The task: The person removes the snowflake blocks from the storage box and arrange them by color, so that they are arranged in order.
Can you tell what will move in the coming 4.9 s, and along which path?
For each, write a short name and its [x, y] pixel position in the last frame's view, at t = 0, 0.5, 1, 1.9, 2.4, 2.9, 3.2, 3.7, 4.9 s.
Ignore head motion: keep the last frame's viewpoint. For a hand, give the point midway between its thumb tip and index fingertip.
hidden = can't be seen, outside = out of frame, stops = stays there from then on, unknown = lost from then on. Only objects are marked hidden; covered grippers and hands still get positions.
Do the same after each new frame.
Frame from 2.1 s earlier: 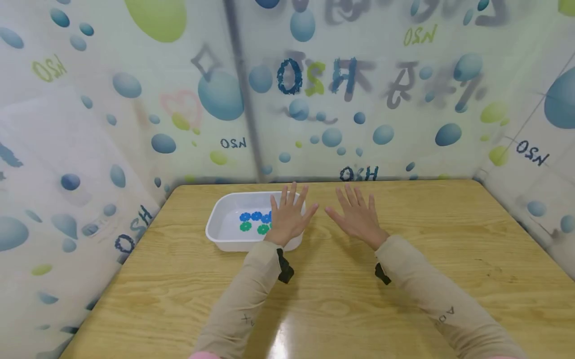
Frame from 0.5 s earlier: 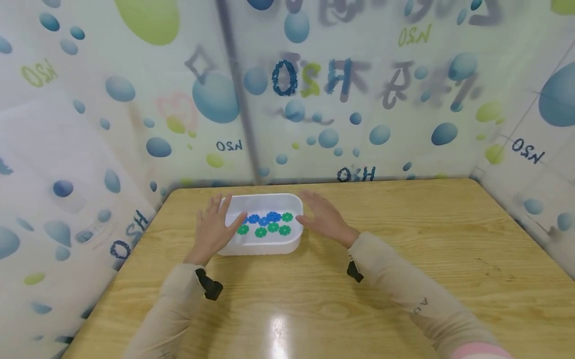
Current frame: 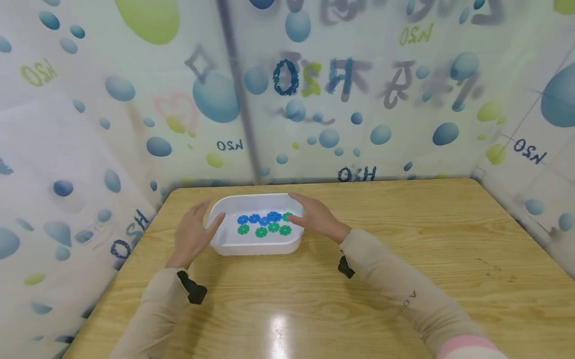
left hand: [211, 207] [198, 213] [202, 212] stops
right hand: [284, 205] [276, 204] [271, 202] [255, 213] [252, 222] [253, 227] [252, 229] stops

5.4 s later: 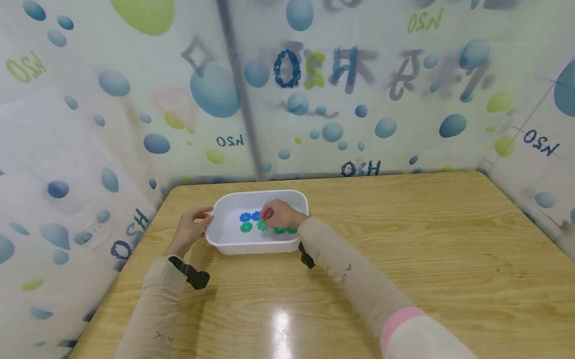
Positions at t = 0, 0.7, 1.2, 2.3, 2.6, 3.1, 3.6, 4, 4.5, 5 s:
green snowflake block: [262, 225] [272, 210] [295, 199] [327, 211] [326, 214] stops
right hand: [257, 223] [267, 206] [290, 197] [323, 207] [322, 210] [320, 211] [320, 211] [321, 210] [318, 205] [310, 201]

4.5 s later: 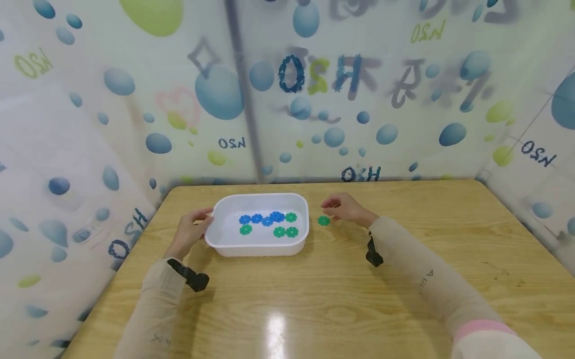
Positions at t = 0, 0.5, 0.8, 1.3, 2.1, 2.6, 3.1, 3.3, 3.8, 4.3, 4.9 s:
right hand: [319, 209] [311, 204] [304, 199] [282, 203] [270, 214] [266, 220] [266, 225] [266, 227] [265, 230] [265, 236] [266, 240]

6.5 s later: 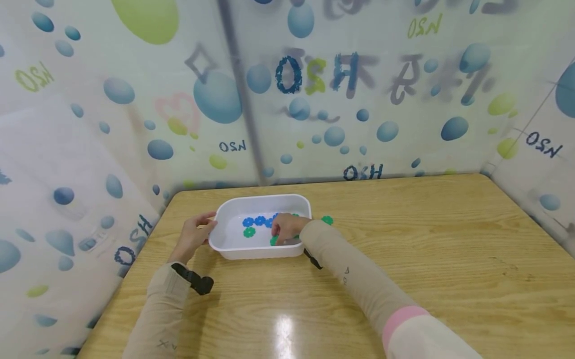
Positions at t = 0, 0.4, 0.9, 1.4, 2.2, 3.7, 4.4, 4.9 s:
green snowflake block: [275, 240] [276, 239] [272, 235] [271, 227] [295, 202] [339, 215] stops
right hand: [269, 241] [270, 240] [266, 234] [266, 225] [290, 198] [335, 211] stops

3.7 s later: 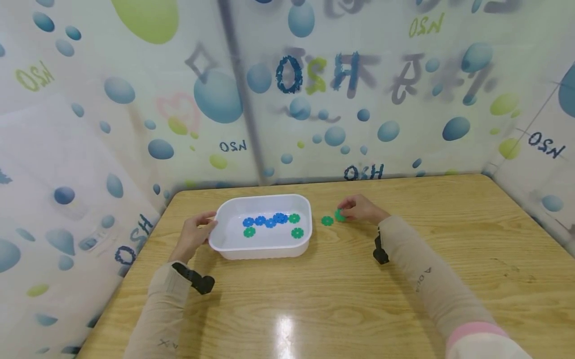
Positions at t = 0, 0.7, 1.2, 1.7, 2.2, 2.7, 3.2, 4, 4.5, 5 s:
right hand: [335, 212] [335, 215] [335, 215] [336, 216] [336, 215] [330, 207] [306, 206] [271, 210] [254, 210] [246, 212]

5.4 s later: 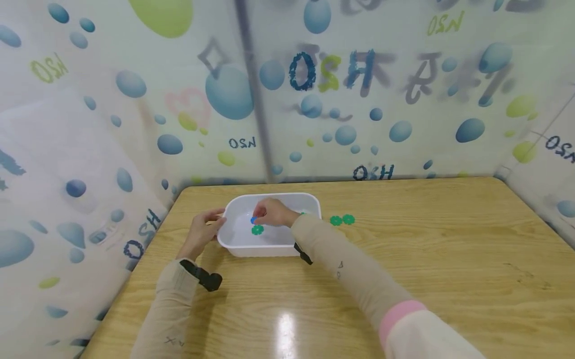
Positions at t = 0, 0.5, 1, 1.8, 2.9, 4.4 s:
green snowflake block: [258, 229] [258, 229] [258, 229] [252, 236] [254, 238] [269, 219]
right hand: [250, 220] [247, 226] [247, 227] [247, 234] [248, 238] [262, 215]

